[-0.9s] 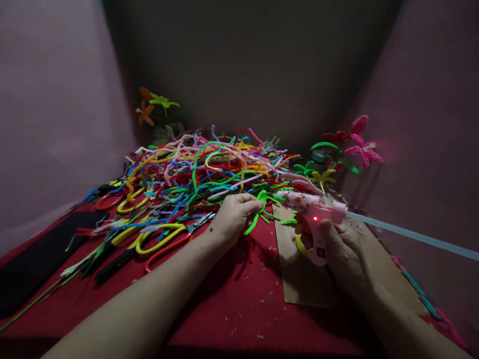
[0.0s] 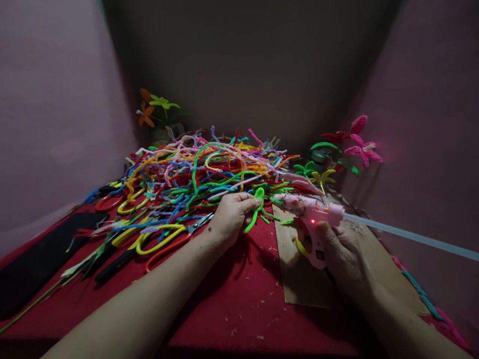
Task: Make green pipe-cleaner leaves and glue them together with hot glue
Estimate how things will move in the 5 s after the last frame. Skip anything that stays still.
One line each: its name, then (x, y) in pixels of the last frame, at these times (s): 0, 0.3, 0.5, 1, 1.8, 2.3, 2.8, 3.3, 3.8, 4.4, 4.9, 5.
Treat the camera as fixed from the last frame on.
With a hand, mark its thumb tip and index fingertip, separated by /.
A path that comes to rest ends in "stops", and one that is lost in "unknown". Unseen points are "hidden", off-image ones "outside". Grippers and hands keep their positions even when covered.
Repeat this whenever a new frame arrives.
right hand: (317, 220)/(307, 241) (318, 220)/(307, 242) (318, 221)/(304, 236) (318, 223)/(302, 237) (316, 225)/(302, 237) (317, 228)/(303, 239) stops

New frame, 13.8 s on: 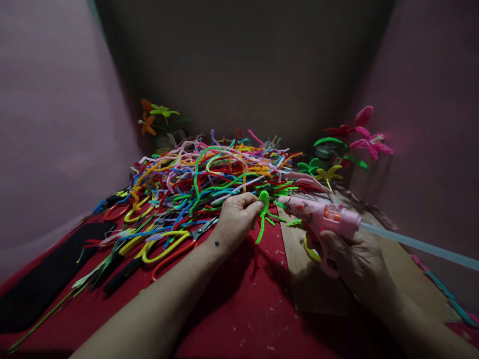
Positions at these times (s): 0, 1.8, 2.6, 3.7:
pink hot glue gun: (323, 218) (319, 223) (317, 226) hidden
right hand: (320, 232)/(316, 249) (316, 241)/(313, 254) (314, 246)/(304, 238) unknown

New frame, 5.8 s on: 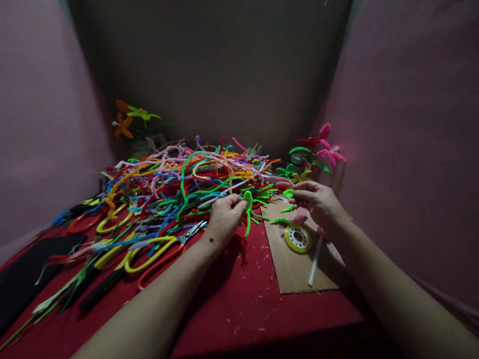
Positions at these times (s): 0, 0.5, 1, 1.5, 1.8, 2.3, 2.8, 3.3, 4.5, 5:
green pipe-cleaner leaf: (288, 194) (268, 193) (262, 200) stops
left hand: (249, 202)/(245, 213) (256, 202)/(251, 214) (252, 204)/(251, 216) (253, 206)/(251, 217) (254, 207)/(251, 217) (253, 208)/(252, 217) (253, 207)/(251, 218) (254, 208)/(252, 218) (253, 203)/(252, 214) (255, 204)/(253, 200)
right hand: (292, 192)/(295, 189) (269, 198)/(269, 195) (262, 205)/(263, 199) (262, 208)/(253, 200) (264, 208)/(253, 200) (264, 209)/(254, 202) (264, 209)/(252, 207) (263, 208)/(253, 208) (256, 211)/(255, 224) (255, 213)/(255, 226)

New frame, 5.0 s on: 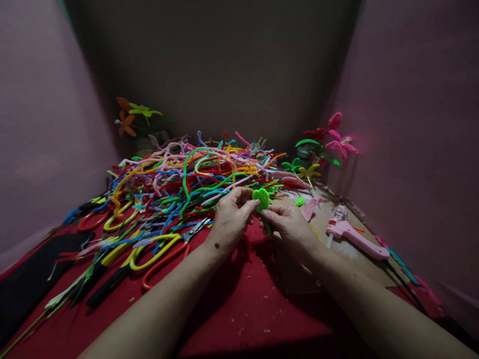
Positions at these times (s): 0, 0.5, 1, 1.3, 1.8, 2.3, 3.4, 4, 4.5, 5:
left hand: (259, 200)/(257, 196) (258, 198)/(258, 198) (255, 197)/(255, 199) (252, 196)/(254, 197) (261, 199)/(252, 192) (264, 207)/(263, 210) (257, 200)/(257, 199) (255, 200)/(257, 201) stops
right hand: (260, 210)/(260, 224) (262, 218)/(265, 230) (260, 218)/(264, 229) (262, 212)/(263, 211) (267, 207)/(268, 209) (266, 210)/(264, 213) (267, 214)/(266, 220) (266, 215)/(266, 222) (266, 214)/(265, 222) (262, 214)/(262, 218)

